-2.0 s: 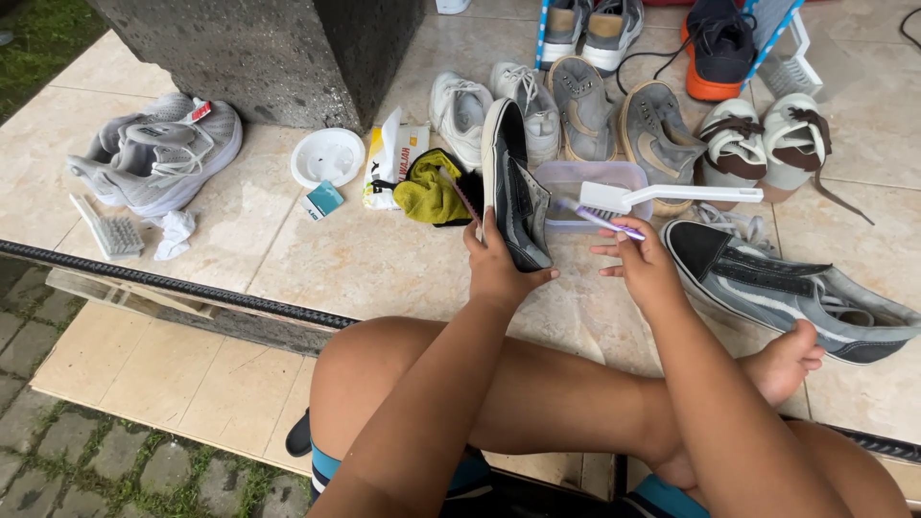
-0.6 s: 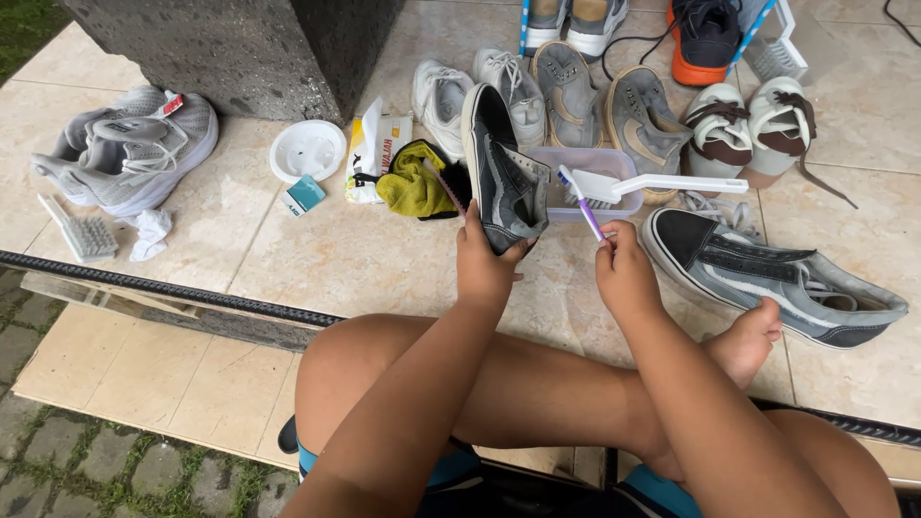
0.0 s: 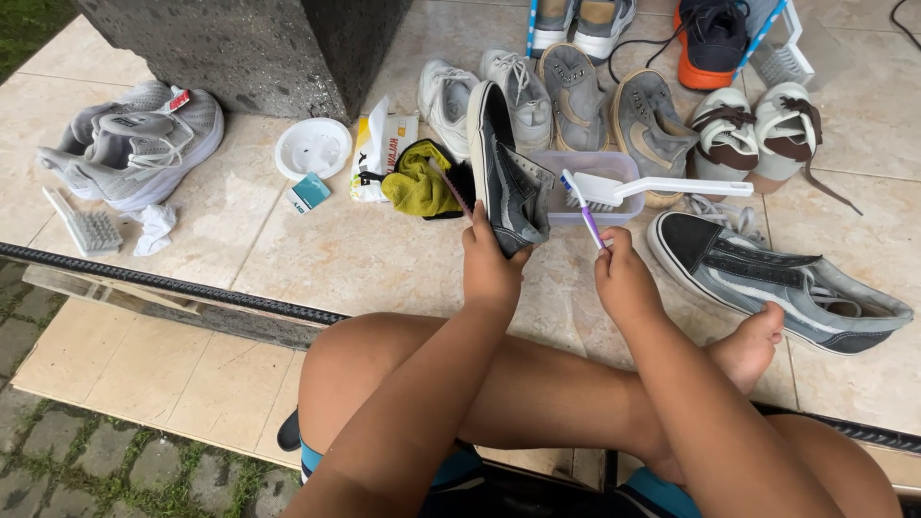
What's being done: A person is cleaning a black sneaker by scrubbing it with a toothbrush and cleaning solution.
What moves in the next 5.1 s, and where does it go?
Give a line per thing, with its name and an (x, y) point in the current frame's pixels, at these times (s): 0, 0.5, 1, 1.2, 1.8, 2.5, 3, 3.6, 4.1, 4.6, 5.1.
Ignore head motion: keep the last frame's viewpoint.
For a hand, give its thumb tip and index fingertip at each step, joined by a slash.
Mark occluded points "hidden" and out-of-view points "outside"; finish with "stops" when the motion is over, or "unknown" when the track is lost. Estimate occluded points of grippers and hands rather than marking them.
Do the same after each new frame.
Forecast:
purple and white toothbrush: (587, 213) (586, 213) (589, 215) (589, 204) (568, 241) (565, 238) (562, 245) (562, 239) (566, 235) (583, 222) (582, 214)
left hand: (528, 244)/(474, 205) (532, 247)/(474, 209) (527, 229)/(473, 191) (529, 235)/(473, 194) (550, 250)/(477, 199) stops
right hand: (606, 256)/(605, 239) (605, 256)/(606, 238) (605, 259)/(608, 236) (612, 247)/(607, 227) (593, 252)/(608, 264) (594, 248)/(613, 252) (593, 252)/(609, 256) (592, 250)/(608, 252) (595, 248)/(610, 250) (606, 243)/(621, 240) (594, 243)/(596, 226)

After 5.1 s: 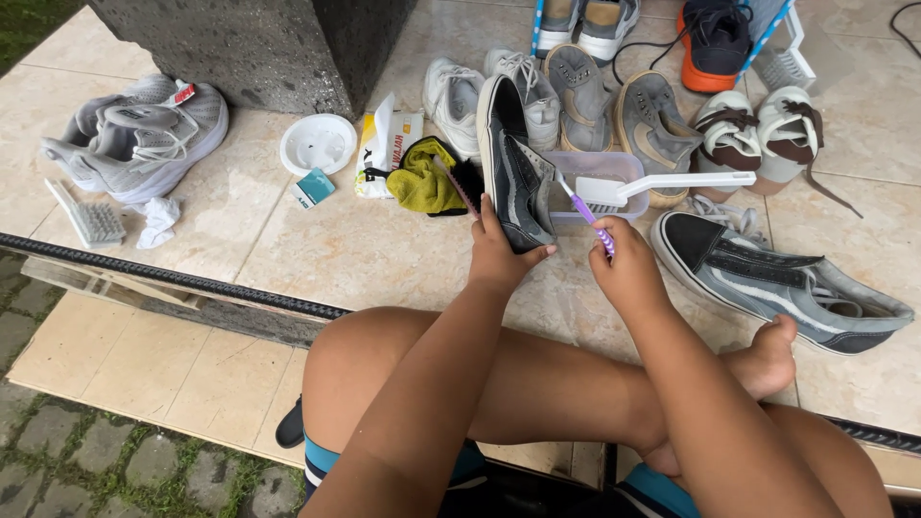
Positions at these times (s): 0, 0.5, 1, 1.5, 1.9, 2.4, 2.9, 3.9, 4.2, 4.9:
purple and white toothbrush: (586, 213) (592, 215) (582, 221) (582, 217) (582, 222) (588, 216) (568, 244) (565, 241) (561, 245) (556, 249)
left hand: (554, 248)/(482, 196) (559, 248)/(486, 188) (535, 228)/(482, 192) (544, 246)/(482, 192) stops
right hand: (598, 242)/(600, 225) (607, 223)/(597, 211) (584, 247)/(589, 225) (583, 258)/(591, 238) (595, 260)/(601, 242) (614, 242)/(616, 231) (587, 248)/(602, 262) (580, 250)/(601, 263) (576, 254)/(601, 265) (569, 261)/(595, 269)

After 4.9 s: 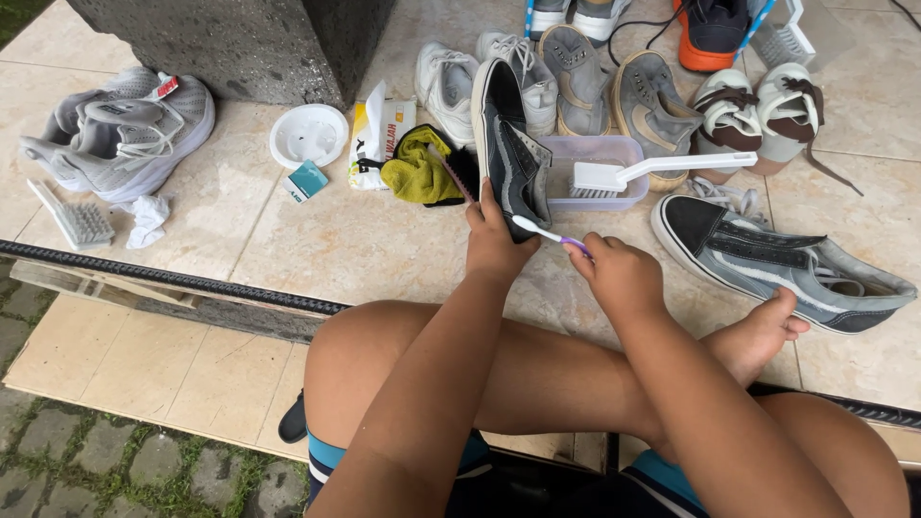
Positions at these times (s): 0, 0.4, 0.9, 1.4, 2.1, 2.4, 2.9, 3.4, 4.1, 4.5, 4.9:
purple and white toothbrush: (555, 237) (568, 243) (579, 245) (569, 246) (554, 238) (561, 235) (560, 235) (550, 239) (551, 238) (588, 213) (593, 202)
left hand: (537, 239)/(483, 180) (539, 242)/(485, 181) (540, 243)/(481, 183) (541, 237)/(478, 187) (537, 234)/(474, 191) (540, 232)/(466, 196) (540, 233)/(466, 198) (536, 234)/(467, 197) (537, 240)/(473, 195) (543, 238)/(475, 192) (546, 208)/(472, 183)
right hand: (569, 249)/(595, 257) (580, 257)/(605, 268) (595, 253)/(617, 267) (581, 253)/(599, 267) (571, 249)/(584, 265) (579, 247)/(586, 270) (577, 247)/(585, 266) (568, 252)/(573, 269) (567, 252)/(579, 271) (598, 252)/(616, 229) (602, 231)/(603, 216)

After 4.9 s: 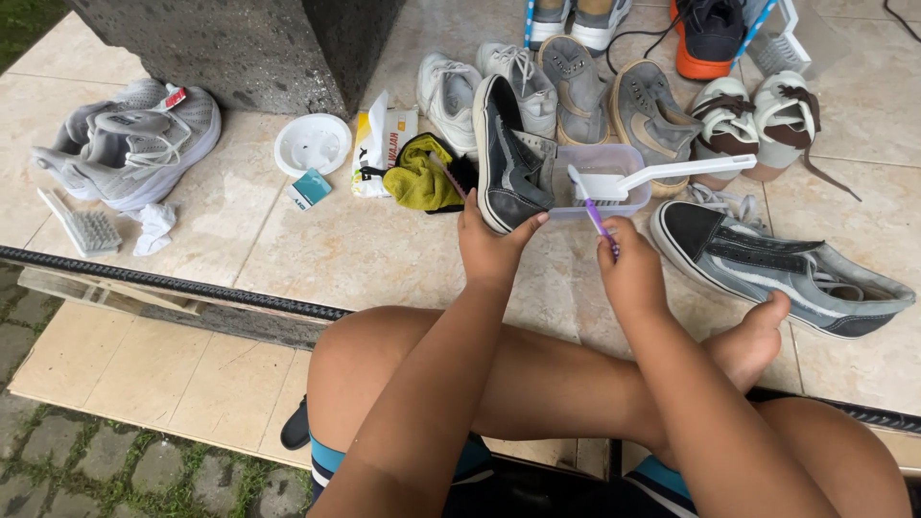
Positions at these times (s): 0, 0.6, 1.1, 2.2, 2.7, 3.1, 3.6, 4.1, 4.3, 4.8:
black and grey sneaker: (511, 155) (508, 152) (510, 156) (524, 183) stops
purple and white toothbrush: (593, 211) (583, 205) (603, 183) (568, 232) (558, 230) (548, 240) (542, 244) (541, 245) (549, 238) (551, 223)
left hand: (546, 217)/(474, 193) (529, 193)/(489, 189) (477, 177)/(521, 199) (499, 195)/(532, 231) (511, 201)/(517, 222) (493, 210)/(511, 231) (492, 209)/(517, 233) (499, 213)/(513, 232) stops
right hand: (602, 239)/(604, 225) (591, 218)/(591, 207) (621, 209)/(618, 193) (602, 250)/(607, 254) (586, 254)/(601, 262) (573, 267)/(585, 263) (561, 276)/(571, 272) (563, 276)/(572, 275) (570, 269)/(577, 270) (571, 252)/(573, 259)

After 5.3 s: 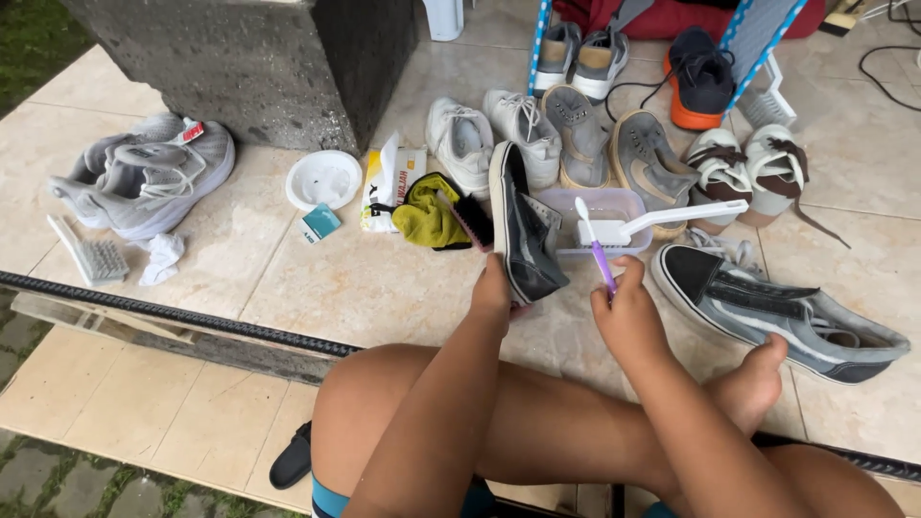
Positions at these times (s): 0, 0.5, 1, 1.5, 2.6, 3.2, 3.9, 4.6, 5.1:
black and grey sneaker: (524, 224) (522, 223) (530, 223) (523, 191) (525, 202) stops
purple and white toothbrush: (596, 246) (574, 240) (594, 234) (612, 247) (577, 272) (573, 273) (556, 276) (562, 278) (588, 266)
left hand: (499, 254)/(509, 270) (498, 243)/(503, 263) (521, 238)/(513, 251) (508, 220)/(517, 224) (523, 236)/(504, 233) (528, 239)/(510, 235) (524, 234)/(506, 232) (518, 238)/(506, 235) (515, 238)/(503, 236)
right hand: (602, 289)/(617, 265) (591, 259)/(590, 255) (616, 259)/(619, 251) (628, 287)/(630, 287) (590, 307)/(592, 306) (592, 310)/(592, 311) (574, 317)/(576, 318) (589, 316)/(589, 317) (608, 305)/(606, 309)

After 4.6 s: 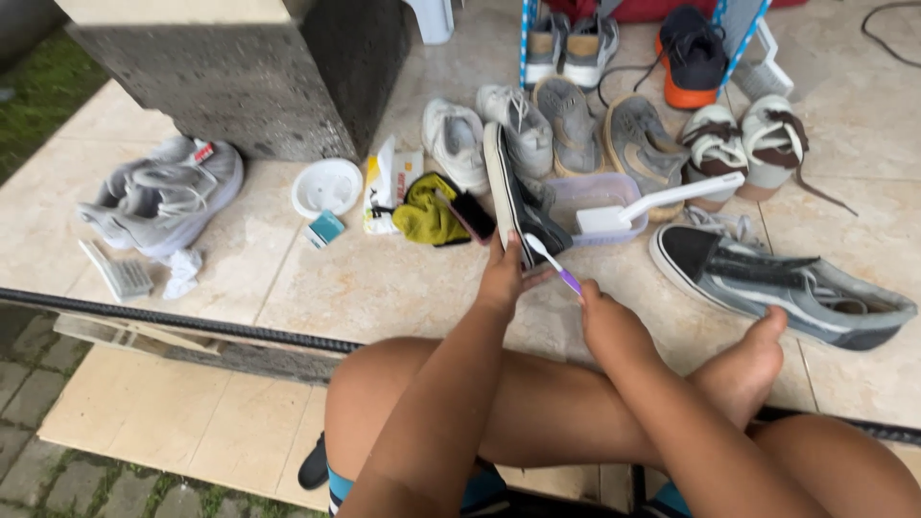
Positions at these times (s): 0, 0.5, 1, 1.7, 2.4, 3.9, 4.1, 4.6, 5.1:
purple and white toothbrush: (555, 265) (582, 251) (574, 231) (584, 207) (614, 225) (570, 266) (572, 264) (570, 258) (590, 257)
left hand: (508, 229)/(500, 228) (506, 230)/(497, 228) (495, 223)/(491, 226) (499, 222)/(498, 223) (531, 230)/(505, 223) (507, 224)/(503, 217) (510, 224)/(505, 218) (510, 224)/(503, 218) (484, 238)/(481, 232)
right hand: (584, 300)/(585, 301) (604, 289)/(603, 293) (595, 256)/(593, 242) (609, 249)/(610, 222) (622, 275)/(620, 272) (592, 310)/(599, 300) (592, 309)/(601, 299) (591, 305)/(598, 293) (606, 317)/(615, 283)

